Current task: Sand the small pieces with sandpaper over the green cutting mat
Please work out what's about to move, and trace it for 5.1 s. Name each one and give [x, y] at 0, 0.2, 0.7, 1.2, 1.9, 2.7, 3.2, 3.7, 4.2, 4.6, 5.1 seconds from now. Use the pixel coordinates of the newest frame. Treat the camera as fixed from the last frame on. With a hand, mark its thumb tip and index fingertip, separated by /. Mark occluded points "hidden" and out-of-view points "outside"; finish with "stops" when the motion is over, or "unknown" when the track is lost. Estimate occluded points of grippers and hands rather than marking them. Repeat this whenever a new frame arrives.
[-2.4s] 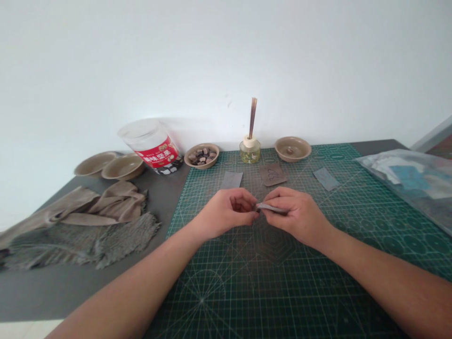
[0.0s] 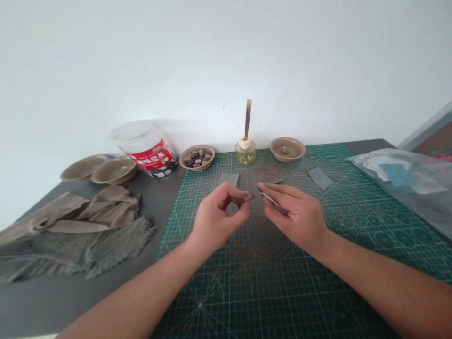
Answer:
gray sandpaper sheet: [272, 201] [257, 200] [269, 192] [271, 192] [252, 201] [254, 201] [253, 198] [253, 204] [252, 205] [256, 200] [254, 206]
left hand: [248, 206]/[246, 202] [250, 207]/[246, 207] [249, 204]/[243, 205] [258, 209]/[250, 201] [252, 205]/[243, 207] [252, 206]/[245, 208] [249, 204]/[246, 205] [247, 204]/[241, 210] [245, 206]/[239, 212] [246, 207]/[240, 212] [247, 210]/[240, 215]
right hand: [267, 203]/[255, 189] [262, 212]/[247, 194] [263, 200]/[265, 211] [269, 200]/[264, 193] [262, 209]/[249, 193] [261, 208]/[250, 192] [262, 208]/[250, 190] [264, 209]/[248, 193] [261, 212]/[246, 192] [264, 206]/[249, 189] [262, 213]/[246, 195]

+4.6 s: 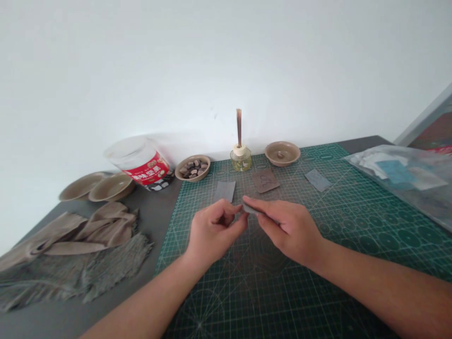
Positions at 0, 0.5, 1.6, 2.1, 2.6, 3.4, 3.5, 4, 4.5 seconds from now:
gray sandpaper sheet: [251, 209] [249, 216] [255, 230] stops
small dark wooden piece: [241, 209] hidden [251, 209] [252, 213] [258, 221] [260, 221] [252, 217] [263, 220] [259, 216]
left hand: [242, 217]/[236, 223] [243, 220]/[236, 226] [250, 217]/[246, 212] [252, 221]/[248, 214] [249, 227]/[254, 219] [248, 231]/[250, 220] [249, 231]/[250, 220] [247, 234]/[250, 221] [248, 236]/[252, 220]
right hand: [259, 216]/[243, 199] [257, 223]/[240, 206] [257, 214]/[251, 208] [256, 224]/[257, 217] [262, 230]/[257, 225] [257, 228]/[256, 225] [257, 227]/[256, 224] [260, 229]/[261, 226] [262, 221]/[260, 215]

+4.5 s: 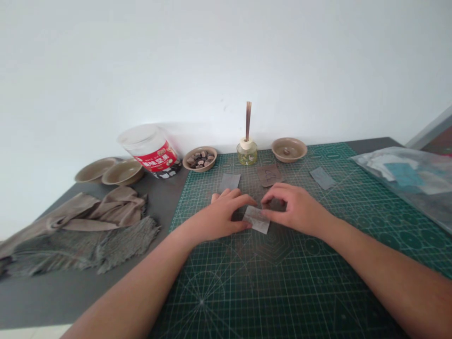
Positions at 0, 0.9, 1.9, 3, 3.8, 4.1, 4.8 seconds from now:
small dark wooden piece: [263, 207] [257, 216] [258, 224] [256, 221] [256, 219] [254, 221] [261, 225]
right hand: [265, 212]/[263, 206] [260, 224]/[257, 222] [260, 228]/[256, 225] [259, 228]/[258, 222] [261, 225]/[260, 220] [260, 227]/[260, 223] [261, 229]/[260, 226]

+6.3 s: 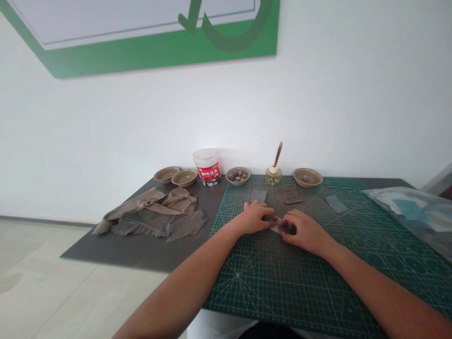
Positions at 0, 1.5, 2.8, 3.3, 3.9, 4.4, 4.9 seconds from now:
gray sandpaper sheet: [276, 226] [280, 227] [288, 218] [294, 208] [296, 209] [295, 211] [294, 214]
small dark wooden piece: [280, 224] hidden [270, 208] [274, 210] [284, 211] [283, 214] [283, 216]
left hand: [275, 225]/[274, 222] [264, 203]/[261, 203] [271, 212]/[270, 207] [275, 213]/[273, 211] [288, 218]/[286, 212] [286, 220]/[285, 213] [286, 223]/[284, 218]
right hand: [285, 232]/[284, 229] [283, 234]/[283, 221] [288, 224]/[290, 220] [289, 213]/[292, 215] [291, 215]/[292, 216] [290, 216]/[285, 216] [288, 218]/[286, 221]

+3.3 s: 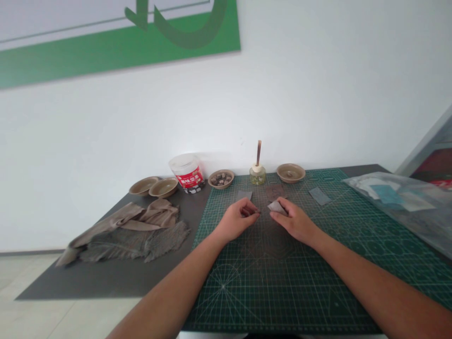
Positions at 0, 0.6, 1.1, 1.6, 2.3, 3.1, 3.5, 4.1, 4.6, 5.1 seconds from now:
gray sandpaper sheet: [277, 207] [278, 208] [278, 211] [277, 213] [276, 216] [275, 218] [277, 217] [277, 217] [276, 209] [272, 214]
small dark wooden piece: [258, 212] [267, 212] [266, 215] [266, 217] [266, 218] [265, 220] [267, 218] [266, 217] [265, 210] [263, 211]
left hand: [258, 215]/[256, 213] [272, 219]/[270, 212] [269, 221]/[268, 214] [269, 224]/[268, 218] [269, 226]/[268, 220] [269, 227]/[268, 220] [269, 224]/[269, 219] [270, 224]/[268, 219] [268, 217]/[262, 210] [266, 216]/[263, 214]
right hand: [272, 214]/[276, 215] [274, 215]/[275, 216] [272, 217]/[268, 217] [271, 219]/[270, 222] [271, 222]/[268, 225] [272, 224]/[267, 225] [272, 222]/[266, 222] [273, 221]/[267, 222] [273, 212]/[267, 210] [271, 217]/[263, 207]

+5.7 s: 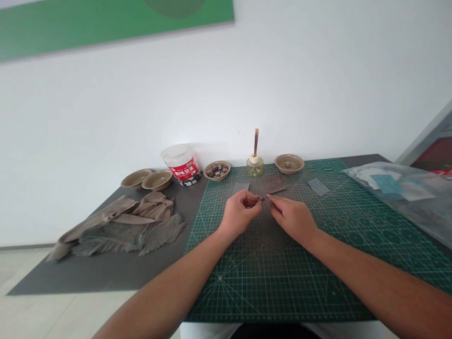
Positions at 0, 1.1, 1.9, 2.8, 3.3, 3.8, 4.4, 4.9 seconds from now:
right hand: [272, 207]/[264, 197] [273, 204]/[264, 195] [270, 200]/[267, 205] [268, 207]/[261, 204] [271, 207]/[261, 192] [267, 206]/[267, 216] [269, 209]/[260, 196] [273, 200]/[269, 207]

